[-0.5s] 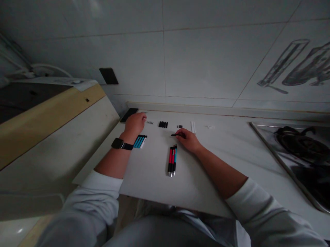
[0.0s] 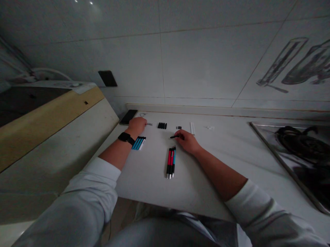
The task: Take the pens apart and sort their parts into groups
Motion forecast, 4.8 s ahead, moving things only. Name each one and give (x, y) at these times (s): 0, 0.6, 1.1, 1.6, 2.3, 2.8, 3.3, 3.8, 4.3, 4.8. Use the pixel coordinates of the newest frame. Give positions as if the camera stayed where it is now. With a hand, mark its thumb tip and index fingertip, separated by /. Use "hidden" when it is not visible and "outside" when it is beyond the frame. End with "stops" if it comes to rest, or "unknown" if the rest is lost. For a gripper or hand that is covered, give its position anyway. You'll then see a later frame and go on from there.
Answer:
blue pen (barrel): (174, 158) (174, 158) (174, 158) (174, 158) (174, 158) (174, 158) (174, 158) (174, 158) (174, 158) (178, 165)
left hand: (145, 126)/(146, 126) (145, 126)/(145, 126) (163, 131)/(166, 126) (175, 139)/(178, 131) (167, 129)/(168, 124) (166, 129)/(169, 123) (174, 131)/(176, 129) (174, 132)/(177, 129) (170, 130)/(174, 125) (170, 134)/(172, 132)
right hand: (176, 139)/(175, 137) (176, 139)/(175, 137) (176, 135)/(177, 131) (176, 134)/(179, 128) (178, 130)/(177, 129) (179, 129)/(178, 129) (184, 126)/(183, 126) (184, 126)/(183, 127) (178, 148)/(175, 147) (175, 156)/(176, 158)

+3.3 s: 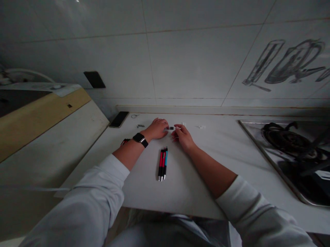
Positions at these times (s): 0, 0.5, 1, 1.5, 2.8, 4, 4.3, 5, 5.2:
blue pen (barrel): (166, 159) (166, 159) (166, 159) (170, 166) (169, 134) stops
left hand: (167, 132)/(169, 130) (166, 133)/(169, 130) (161, 131)/(165, 126) (161, 135)/(164, 133) (163, 136)/(165, 133) (162, 135)/(162, 133) stops
right hand: (175, 127)/(175, 127) (176, 127)/(175, 127) (171, 149)/(168, 148) (167, 158)/(169, 159) (179, 135)/(178, 140) (178, 136)/(178, 137) (177, 138)/(178, 136) (177, 140)/(177, 140) (177, 140)/(176, 138)

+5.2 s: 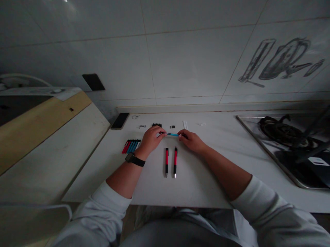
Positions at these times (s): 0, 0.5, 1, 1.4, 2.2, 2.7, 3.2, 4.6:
blue pen (barrel): (172, 134) (171, 135) (169, 133) (169, 137) (148, 139) (141, 148) stops
black pen grip section: hidden hidden (186, 136) (186, 137) (186, 138) (186, 137) (186, 138) (177, 137)
white ink refill: hidden hidden (178, 134) (176, 134) (179, 135) (177, 135) (177, 136) (182, 129)
left hand: (166, 134)/(166, 134) (166, 135)/(166, 134) (162, 131)/(163, 131) (164, 133)/(166, 133) (149, 130)/(148, 130) (144, 139)/(144, 139) (149, 140)/(147, 139) (177, 142)/(175, 136)

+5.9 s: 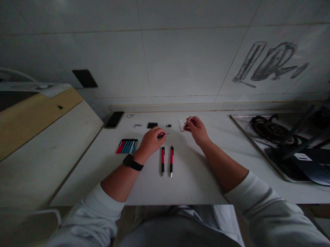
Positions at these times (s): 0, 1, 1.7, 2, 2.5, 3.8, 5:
white ink refill: (189, 121) (184, 125) (183, 126) hidden hidden hidden hidden
right hand: (186, 121)/(188, 121) (185, 125)/(184, 124) (184, 124)/(183, 123) (172, 133)/(168, 133) (171, 134)/(168, 135) (203, 124)/(201, 123) (166, 131)/(166, 132)

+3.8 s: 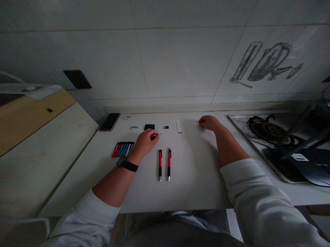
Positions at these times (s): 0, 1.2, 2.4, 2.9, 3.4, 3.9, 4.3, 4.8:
black pen grip section: (154, 137) (155, 136) (155, 136) (155, 136) (160, 139) (167, 135) (166, 136) (164, 134)
left hand: (158, 136)/(158, 137) (159, 136)/(160, 136) (159, 136)/(160, 136) (159, 136)/(160, 136) (163, 141)/(165, 136) (161, 137)/(162, 135) (161, 136)/(160, 140) (159, 133)/(157, 139)
right hand: (201, 125)/(199, 124) (163, 133)/(163, 133) (170, 129)/(172, 128) (171, 128)/(171, 127) (165, 139)/(166, 142) (171, 133)/(171, 139) (169, 133)/(173, 141) (167, 135)/(168, 138)

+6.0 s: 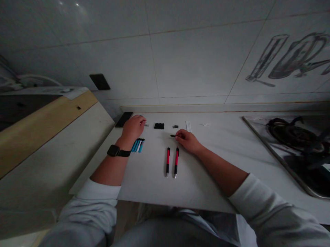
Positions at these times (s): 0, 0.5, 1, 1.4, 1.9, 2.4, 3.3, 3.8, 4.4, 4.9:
red pen with black grip: (176, 162) (176, 162) (176, 162) (176, 162) (176, 162) (176, 162) (176, 162) (176, 162) (176, 163) (179, 142)
left hand: (145, 122)/(146, 123) (144, 126)/(146, 127) (143, 126)/(145, 127) (143, 126)/(145, 127) (157, 128)/(159, 125) (175, 139)/(178, 132) (165, 129)/(166, 124) (164, 130)/(167, 124) (176, 127)/(176, 129) (176, 139)/(178, 136)
right hand: (176, 138)/(177, 138) (176, 139)/(176, 138) (176, 139)/(176, 138) (176, 139)/(176, 138) (176, 136)/(175, 135) (177, 135)/(178, 128) (177, 135)/(177, 130) (177, 135)/(177, 130) (175, 155)/(176, 156) (182, 146)/(180, 142)

